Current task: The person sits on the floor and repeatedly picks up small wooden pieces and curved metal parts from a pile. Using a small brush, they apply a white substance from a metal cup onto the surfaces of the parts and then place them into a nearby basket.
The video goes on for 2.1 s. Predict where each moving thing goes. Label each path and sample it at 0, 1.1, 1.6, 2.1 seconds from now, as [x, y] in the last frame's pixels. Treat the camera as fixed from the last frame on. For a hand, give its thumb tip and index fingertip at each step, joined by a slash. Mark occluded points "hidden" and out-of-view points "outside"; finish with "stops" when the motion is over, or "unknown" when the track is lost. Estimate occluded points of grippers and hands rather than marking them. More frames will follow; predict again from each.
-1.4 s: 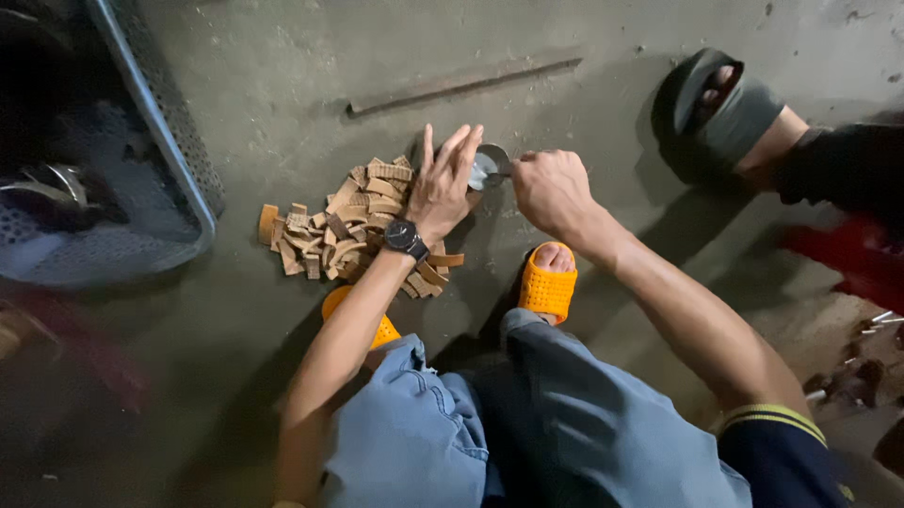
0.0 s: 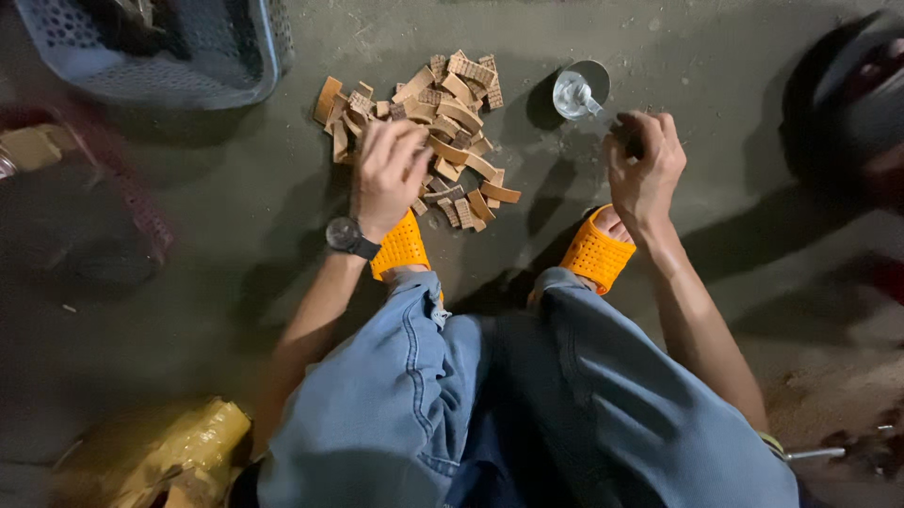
curved wooden piece with grid texture: hidden [468, 75] [476, 78] [425, 78]
pile of small curved wooden pieces: [424, 138] [427, 157] [440, 159] [437, 153]
left hand: [426, 146]/[426, 132] [429, 130]/[436, 135] [447, 76]/[444, 70] [411, 92]/[407, 62]

